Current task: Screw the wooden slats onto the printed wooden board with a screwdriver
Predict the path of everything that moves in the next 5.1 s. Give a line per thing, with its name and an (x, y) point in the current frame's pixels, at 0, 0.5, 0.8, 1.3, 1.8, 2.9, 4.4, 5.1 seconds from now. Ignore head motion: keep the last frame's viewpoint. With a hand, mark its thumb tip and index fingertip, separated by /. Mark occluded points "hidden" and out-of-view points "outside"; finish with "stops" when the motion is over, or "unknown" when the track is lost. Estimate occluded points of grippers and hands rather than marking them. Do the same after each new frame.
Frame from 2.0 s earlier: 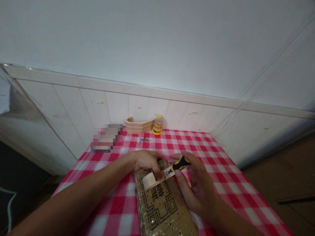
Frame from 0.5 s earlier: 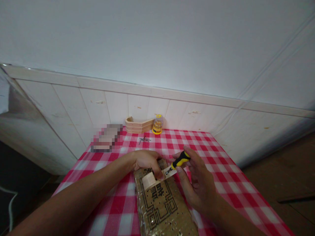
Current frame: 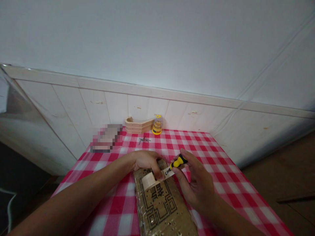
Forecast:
right hand: (178, 166)/(181, 150) (178, 169)/(180, 152) (178, 168)/(181, 152) (178, 169)/(183, 152) (176, 167)/(182, 151) (176, 165)/(183, 149) (179, 173)/(185, 157) (176, 167)/(187, 153)

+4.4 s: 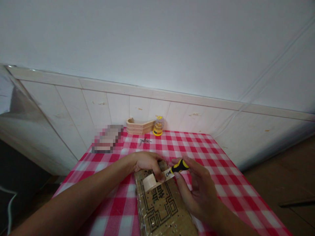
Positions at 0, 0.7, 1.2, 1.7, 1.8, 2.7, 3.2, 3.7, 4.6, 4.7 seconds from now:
right hand: (181, 175)/(187, 159) (177, 169)/(188, 156) (178, 175)/(186, 162) (177, 170)/(188, 158) (177, 170)/(188, 158) (179, 170)/(187, 156) (178, 170)/(188, 156) (180, 171)/(187, 155) (179, 173)/(188, 157) (180, 173)/(188, 158)

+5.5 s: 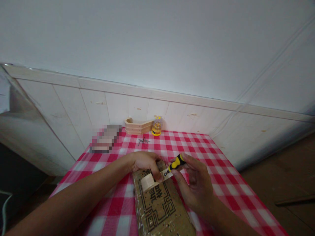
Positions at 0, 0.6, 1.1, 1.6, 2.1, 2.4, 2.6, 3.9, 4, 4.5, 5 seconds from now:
right hand: (176, 171)/(184, 156) (176, 170)/(185, 156) (178, 172)/(186, 157) (179, 171)/(186, 156) (177, 169)/(186, 156) (178, 170)/(186, 155) (179, 169)/(186, 152) (179, 171)/(184, 156) (178, 171)/(183, 156) (177, 170)/(181, 156) (177, 170)/(177, 158)

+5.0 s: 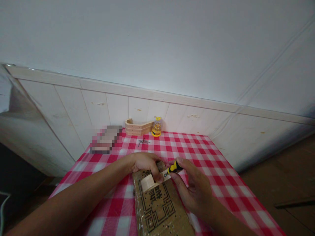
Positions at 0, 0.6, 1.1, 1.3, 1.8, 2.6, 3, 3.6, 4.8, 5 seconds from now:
right hand: (177, 171)/(177, 159) (178, 171)/(182, 155) (176, 168)/(181, 153) (176, 168)/(181, 153) (178, 169)/(182, 152) (178, 172)/(182, 156) stops

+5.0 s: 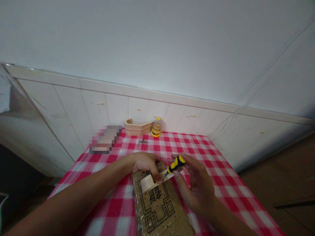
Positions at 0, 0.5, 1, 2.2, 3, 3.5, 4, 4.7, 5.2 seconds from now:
yellow and black screwdriver: (176, 163) (176, 164) (175, 162) (183, 156) (200, 165) (200, 165) (200, 165) (200, 165) hidden
printed brown board: (157, 205) (157, 205) (158, 205) (160, 201) (157, 199) (163, 206) (172, 195) (160, 187) (156, 187)
pale wooden slat with hooked end: (162, 177) (162, 178) (162, 177) (171, 178) (162, 171) (172, 178) (185, 169) (173, 167) (170, 168)
left hand: (160, 184)/(164, 180) (159, 183)/(163, 180) (159, 184)/(164, 180) (164, 190)/(170, 171) (158, 182)/(166, 171) (163, 191)/(171, 176) (159, 154)/(158, 151) (166, 163)/(156, 154) (162, 164)/(154, 157)
right hand: (178, 172)/(183, 155) (178, 171)/(184, 156) (177, 170)/(185, 155) (180, 160)/(178, 158) (168, 167)/(162, 157) (169, 184)/(167, 153) (184, 173)/(181, 147) (171, 168)/(176, 146) (187, 161)/(176, 148)

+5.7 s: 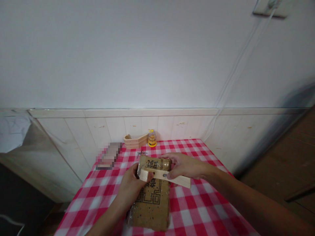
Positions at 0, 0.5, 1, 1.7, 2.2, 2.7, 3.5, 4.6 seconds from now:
right hand: (169, 177)/(157, 161) (168, 178)/(157, 169) (159, 177)/(153, 165) (160, 177)/(153, 164) (158, 176)/(152, 163) (158, 177)/(152, 162) (157, 179)/(151, 167) (158, 180)/(151, 168)

